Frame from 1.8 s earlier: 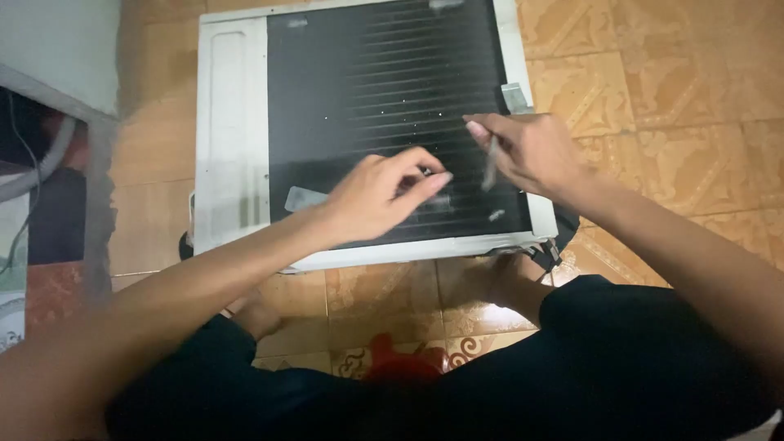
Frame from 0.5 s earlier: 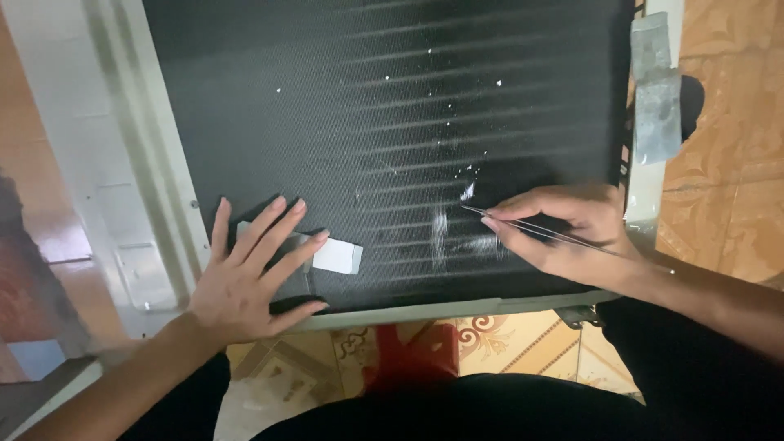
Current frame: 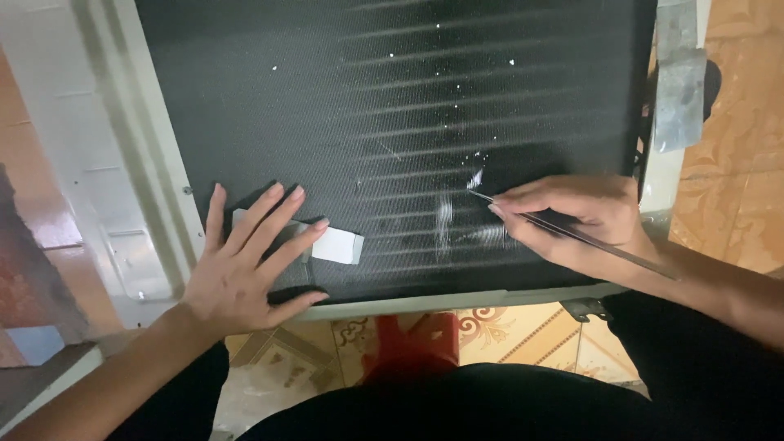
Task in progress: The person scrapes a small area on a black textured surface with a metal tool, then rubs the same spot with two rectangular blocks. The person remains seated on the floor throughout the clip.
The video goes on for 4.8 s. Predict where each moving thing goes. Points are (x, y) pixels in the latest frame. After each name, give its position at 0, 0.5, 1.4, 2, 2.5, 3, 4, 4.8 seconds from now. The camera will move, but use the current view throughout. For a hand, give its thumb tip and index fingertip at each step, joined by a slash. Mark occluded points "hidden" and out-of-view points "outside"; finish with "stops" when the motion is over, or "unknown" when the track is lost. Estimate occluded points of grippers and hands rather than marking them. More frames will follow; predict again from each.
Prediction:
long metal tweezers: (572, 234) (575, 239) (572, 236) (582, 222) (581, 224) (573, 235) (567, 237) (584, 217)

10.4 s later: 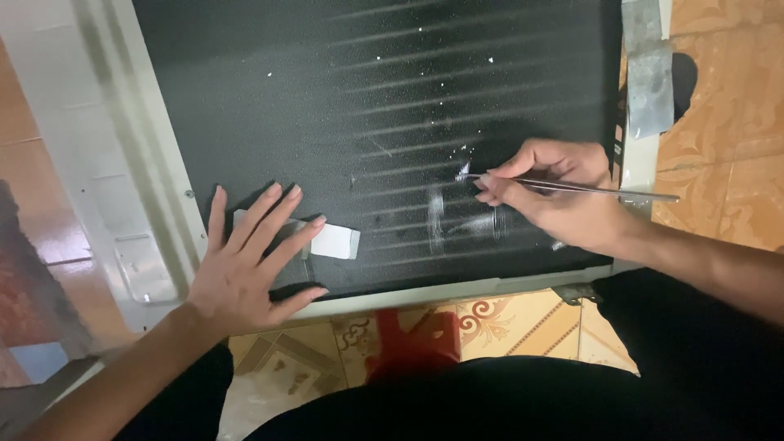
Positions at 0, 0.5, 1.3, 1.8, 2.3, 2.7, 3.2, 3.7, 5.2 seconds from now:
long metal tweezers: (572, 187) (574, 179) (573, 175) (573, 169) (577, 171) (574, 180) (570, 178) stops

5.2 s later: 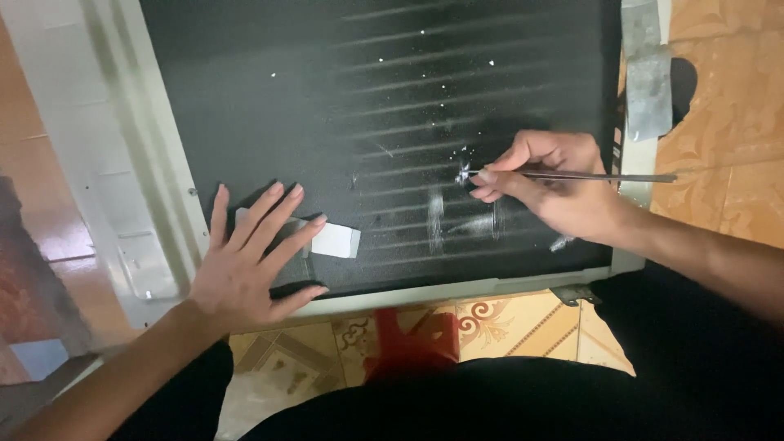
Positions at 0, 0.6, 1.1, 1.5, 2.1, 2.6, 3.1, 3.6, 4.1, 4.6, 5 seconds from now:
long metal tweezers: (571, 175) (567, 175) (580, 184) (568, 189) (546, 209) (532, 233) (553, 207) (557, 212) (531, 244) (558, 216) (560, 213)
right hand: (491, 182)/(498, 180) (490, 180)/(494, 177) (499, 178)/(510, 175) (493, 180)/(498, 174) (488, 190)/(485, 175) (484, 198)/(481, 198) (488, 194)/(485, 192) (487, 192)/(487, 196) (492, 206)/(488, 206) (494, 188)/(502, 185) (489, 184)/(498, 178)

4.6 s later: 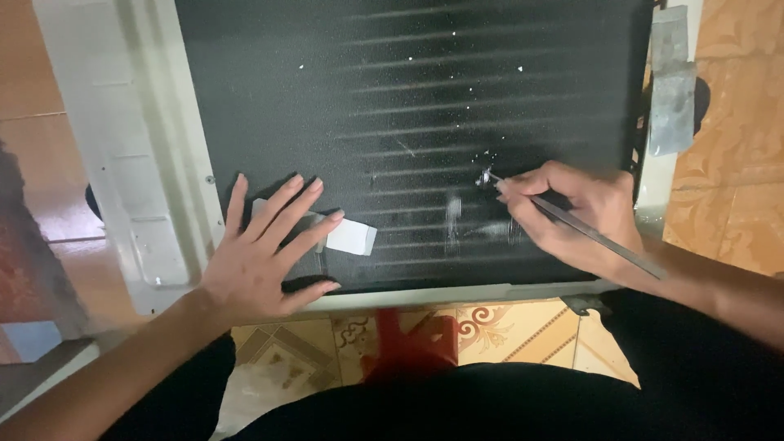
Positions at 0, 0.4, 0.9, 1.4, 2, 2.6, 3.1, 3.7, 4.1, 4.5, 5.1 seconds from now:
long metal tweezers: (577, 224) (579, 221) (576, 222) (579, 223) (568, 240) (577, 242) (572, 244) (562, 250) (563, 249) (559, 254) (566, 245)
right hand: (514, 192)/(522, 190) (510, 188)/(518, 183) (509, 188)/(517, 185) (512, 189)/(520, 187) (511, 208)/(513, 204) (512, 209)/(520, 203) (507, 214)/(514, 203) (511, 209)/(510, 207) (509, 206)/(514, 208) (510, 207)/(513, 210) (511, 206)/(511, 202)

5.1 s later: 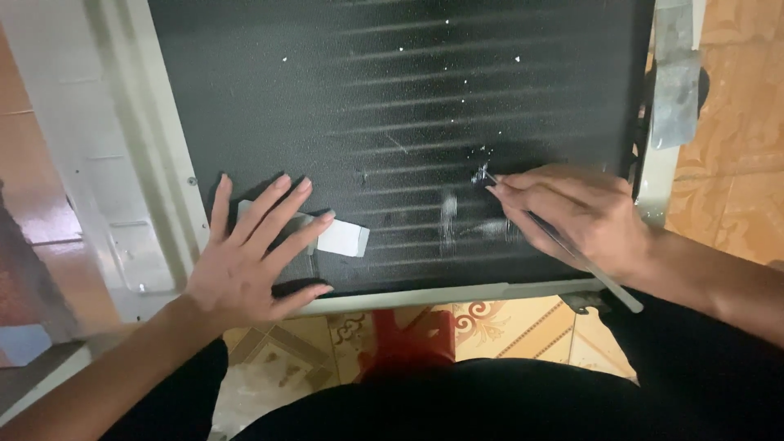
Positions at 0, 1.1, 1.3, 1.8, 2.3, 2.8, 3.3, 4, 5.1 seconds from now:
long metal tweezers: (564, 241) (571, 231) (569, 233) (570, 241) (567, 250) (576, 231) (572, 231) (568, 255) (567, 238)
right hand: (507, 201)/(507, 197) (510, 191)/(513, 188) (509, 193)/(509, 193) (507, 200)/(505, 201) (512, 213)/(507, 209) (511, 190)/(514, 183) (512, 188)/(512, 188) (513, 216)/(509, 217) (512, 191)/(509, 191)

